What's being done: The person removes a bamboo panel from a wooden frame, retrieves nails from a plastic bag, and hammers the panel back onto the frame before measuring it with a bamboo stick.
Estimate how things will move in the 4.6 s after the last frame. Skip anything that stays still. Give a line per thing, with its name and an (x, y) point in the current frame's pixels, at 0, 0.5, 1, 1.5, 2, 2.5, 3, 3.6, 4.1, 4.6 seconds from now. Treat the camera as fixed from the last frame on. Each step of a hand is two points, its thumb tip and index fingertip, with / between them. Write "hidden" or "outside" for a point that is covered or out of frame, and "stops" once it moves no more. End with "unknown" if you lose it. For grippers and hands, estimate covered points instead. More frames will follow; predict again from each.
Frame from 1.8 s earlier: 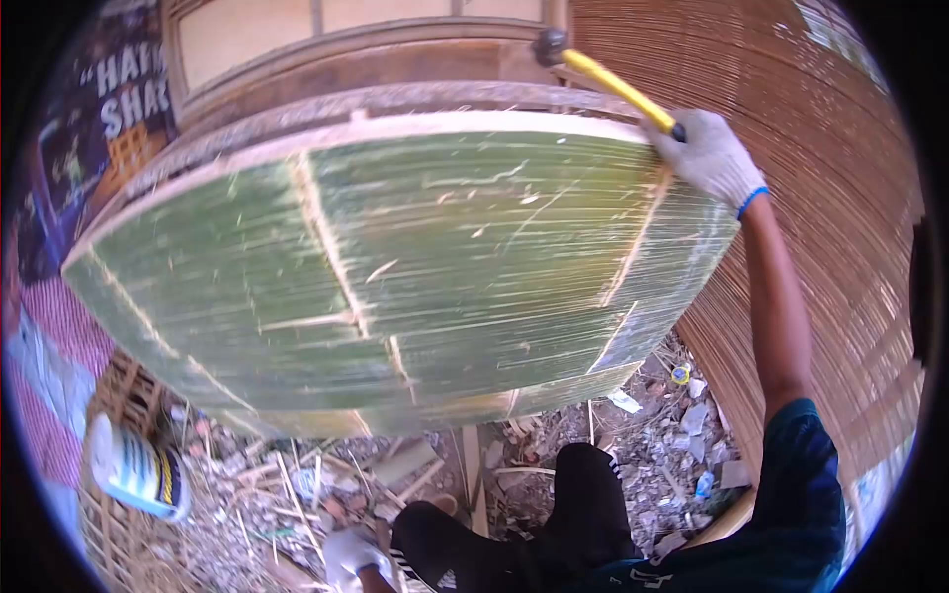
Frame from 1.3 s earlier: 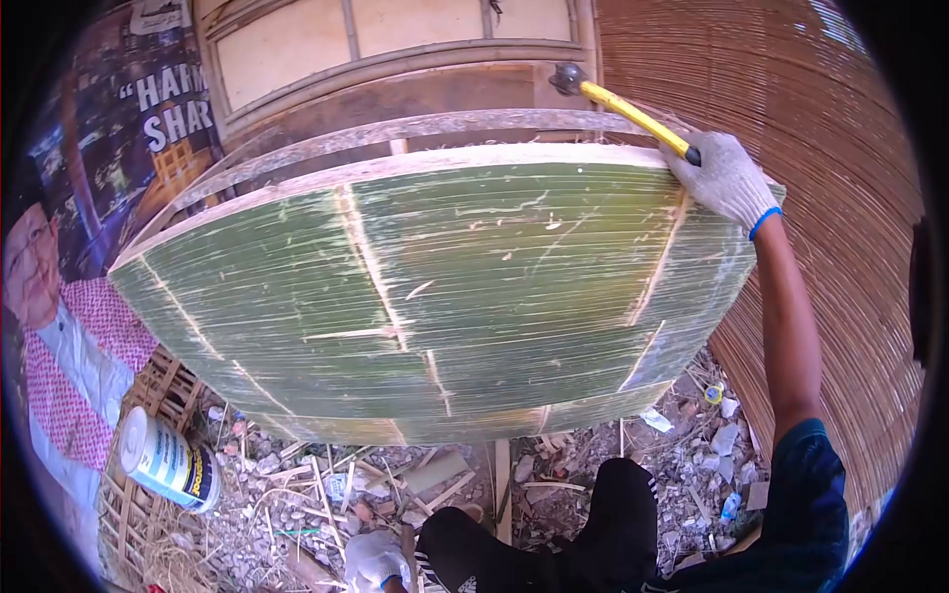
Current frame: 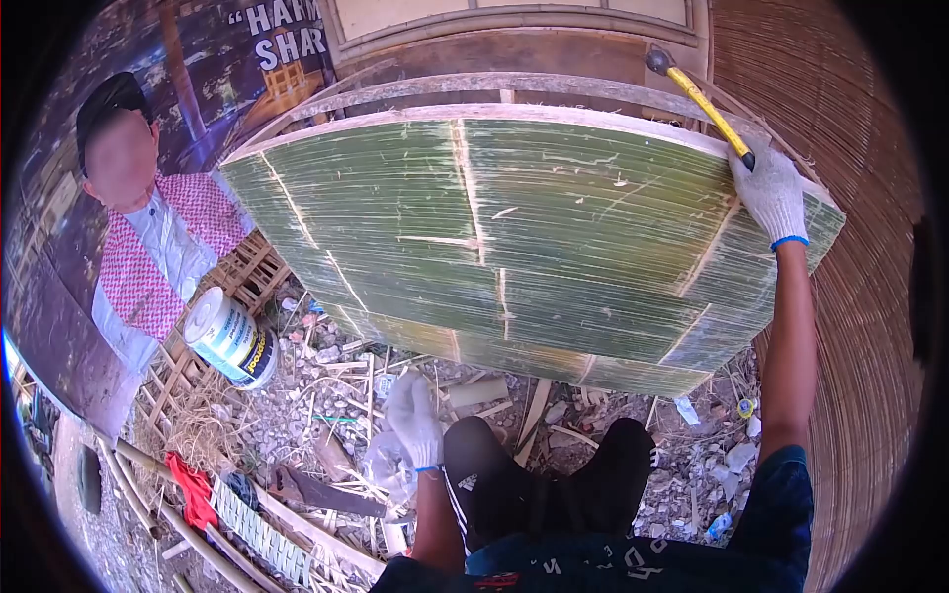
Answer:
yellow-handled hammer: (703, 104) (709, 103) (709, 108) (716, 102) (536, 191) (427, 172) (420, 180) (431, 175) (431, 199) (466, 189)
left hand: (422, 382)/(419, 376) (407, 237)/(405, 231) (368, 146)/(368, 141) (365, 154)/(362, 149) (379, 145)/(375, 138) (383, 147)/(379, 133) (381, 145)/(370, 127) (384, 147)/(375, 130) (386, 145)/(381, 131) (348, 116)/(351, 108)
right hand: (733, 149)/(745, 153) (733, 151)/(744, 147) (735, 155)/(745, 140) (729, 147)/(744, 141) (527, 237)/(565, 233) (447, 207)/(483, 195) (438, 206)/(469, 195) (454, 201)/(486, 192) (450, 213)/(473, 200) (470, 219)/(509, 214)

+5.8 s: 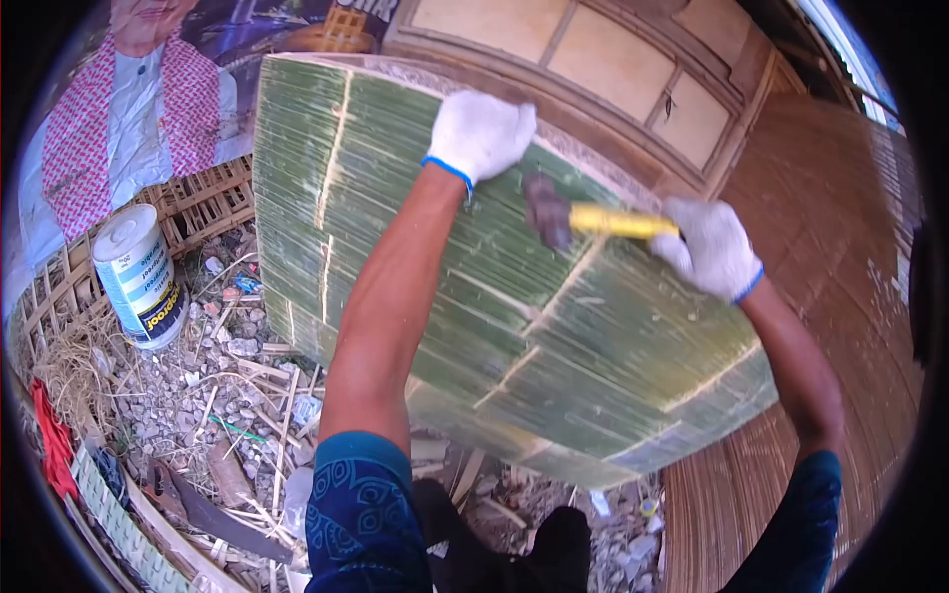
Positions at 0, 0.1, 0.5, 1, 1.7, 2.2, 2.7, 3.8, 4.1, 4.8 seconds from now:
yellow-handled hammer: (615, 222) (631, 276) (612, 206) (614, 230) (587, 231) (625, 332) (644, 232) (582, 246) (577, 225) (558, 302)
left hand: (528, 118)/(501, 136) (529, 110)/(499, 130) (529, 118)/(502, 134) (524, 111)/(501, 117) (522, 99)/(516, 95) (544, 149)/(522, 121) (545, 134)/(517, 120) (483, 78)/(467, 97) (422, 82)/(425, 79) (411, 90)/(404, 77)
right hand: (644, 257)/(672, 233) (653, 267)/(677, 241) (641, 225)/(663, 213) (643, 235)/(666, 219) (626, 255)/(660, 234) (652, 359)/(685, 342) (666, 259)/(690, 256) (624, 260)/(651, 255) (610, 257)/(645, 242) (586, 340)/(613, 332)

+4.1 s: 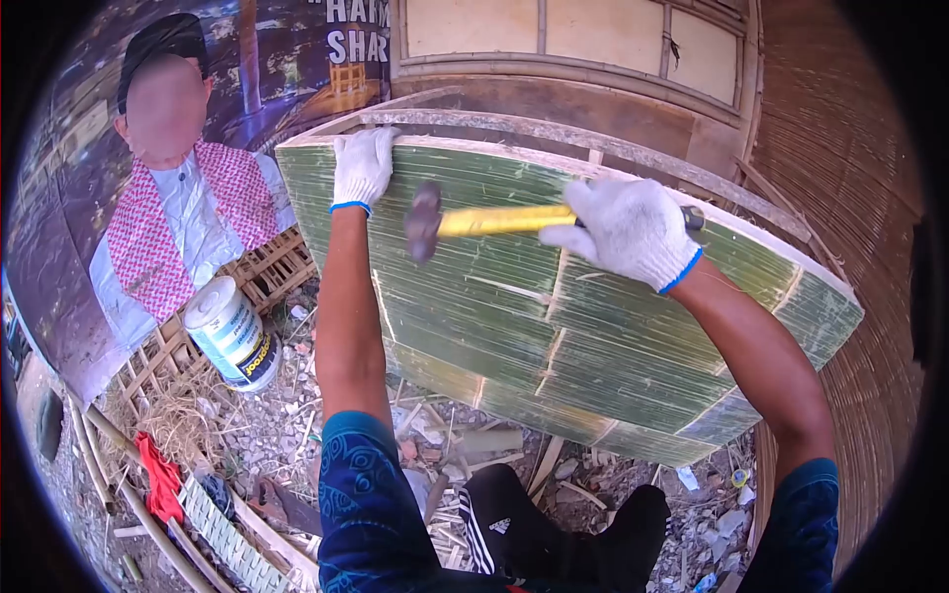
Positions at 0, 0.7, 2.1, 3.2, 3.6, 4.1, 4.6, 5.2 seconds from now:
yellow-handled hammer: (512, 219) (506, 290) (646, 520) (638, 518) (638, 517) (686, 496) (594, 507) (603, 510)
left hand: (388, 137)/(395, 130) (385, 145)/(379, 134) (730, 224)/(709, 203) (794, 265)/(756, 237) (795, 263)/(754, 234) (785, 253)/(754, 241) (782, 257)/(751, 247) (780, 229)/(755, 237)
right hand: (547, 239)/(591, 212) (534, 317)/(576, 305) (643, 542)/(640, 552) (641, 535)/(639, 545) (639, 536)/(639, 551) (679, 517)/(677, 527) (612, 518)/(608, 513) (763, 515)/(756, 522)

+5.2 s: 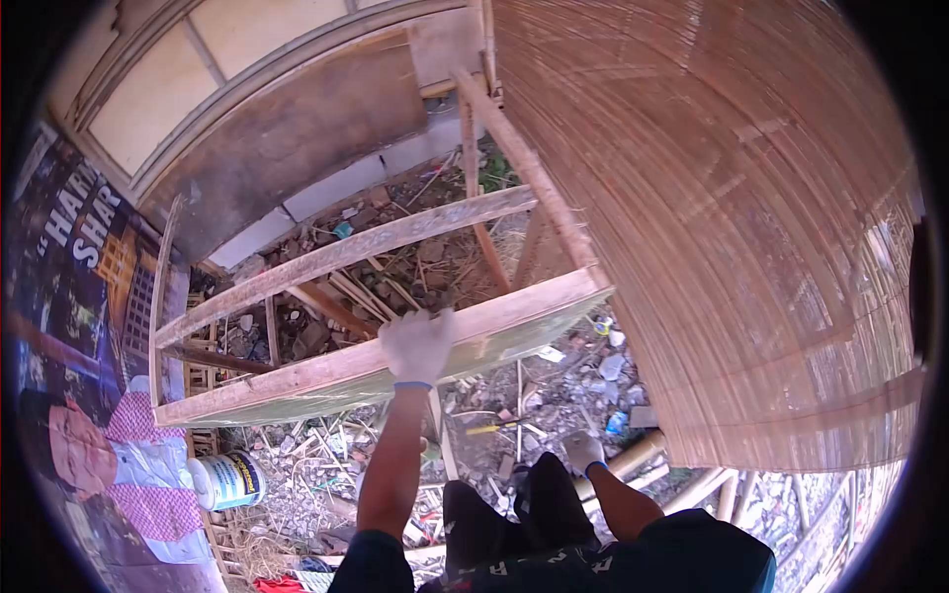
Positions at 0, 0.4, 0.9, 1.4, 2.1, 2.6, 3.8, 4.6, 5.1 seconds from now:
green bamboo stick: hidden hidden hidden hidden hidden (408, 222) (409, 191) (378, 73) (398, 145)
left hand: (447, 313)/(427, 326) (439, 298)/(426, 324) (436, 297)/(430, 321) (418, 292)/(409, 298) (469, 195)/(441, 210) (468, 207)/(448, 223) (471, 209)/(449, 227) (490, 253)/(478, 253) (520, 332)/(505, 336)
right hand: (565, 439)/(568, 438) (636, 446)/(637, 444) (638, 300)/(634, 299) (560, 157)/(561, 162) (388, 98)/(384, 99) (425, 201)/(426, 198) (427, 162)/(425, 160) (414, 70)/(406, 74) (486, 138)/(485, 145)

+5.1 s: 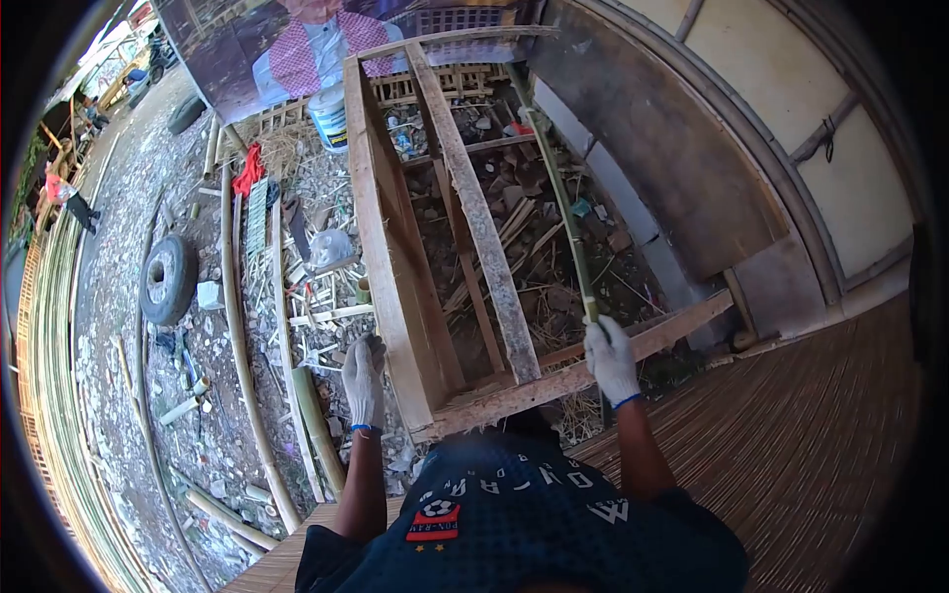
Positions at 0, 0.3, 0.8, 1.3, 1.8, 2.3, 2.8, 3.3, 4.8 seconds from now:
green bamboo stick: (569, 222) (526, 224) (506, 259) (524, 295) (537, 290) (533, 292) (533, 291) (525, 290) (540, 301)
left hand: (361, 343)/(371, 335) (419, 324)/(423, 315) (402, 328)/(380, 317) (394, 328)/(376, 321) (365, 294)/(351, 288) (349, 246)/(339, 241) (363, 245)/(346, 237) (363, 248)/(357, 241) (372, 224)/(359, 219)
right hand: (592, 325)/(587, 325) (589, 327)/(586, 328) (623, 330)/(625, 318) (643, 337)/(651, 327) (643, 322)/(649, 307) (680, 338)/(699, 334) (697, 334)/(690, 333) (703, 339)/(705, 337) (661, 354)/(654, 356)

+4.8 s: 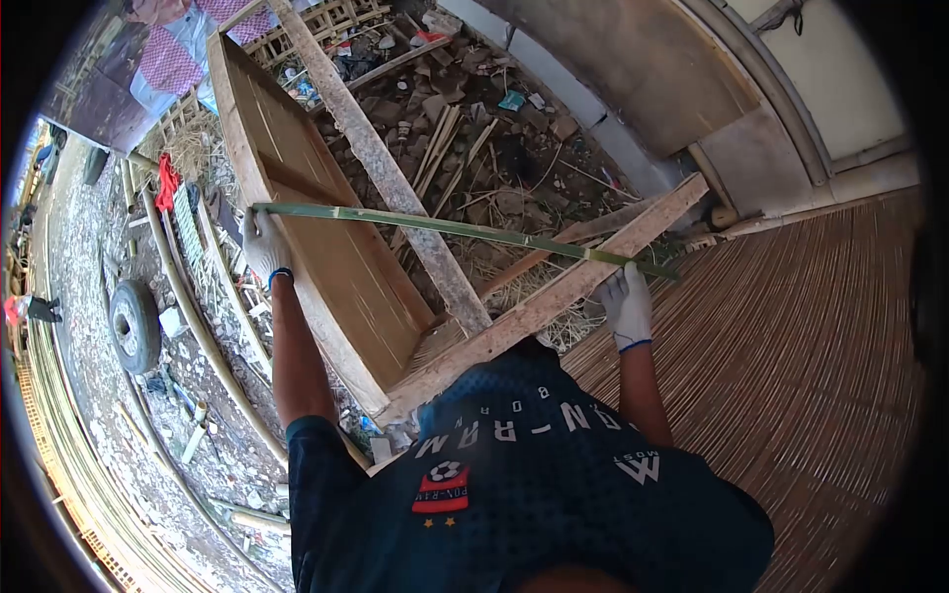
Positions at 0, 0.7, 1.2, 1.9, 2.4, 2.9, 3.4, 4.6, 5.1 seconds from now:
green bamboo stick: (472, 231) (475, 255) (465, 254) (499, 258) (514, 249) (525, 224) (500, 205) (469, 178) (458, 184)
left hand: (261, 209)/(250, 207) (268, 250)/(264, 245) (275, 259)/(265, 249) (276, 259)/(267, 249) (278, 258)/(267, 247) (279, 258)/(268, 250) (277, 254)/(266, 245) (255, 196)/(247, 183) (251, 184)/(239, 179)
right hand: (633, 263)/(625, 264) (649, 269)/(640, 274) (630, 267)/(621, 269) (626, 268)/(615, 275) (626, 258)/(620, 271) (696, 223)/(691, 225) (685, 200)/(693, 199) (683, 198)/(682, 211) (664, 218)/(670, 222)

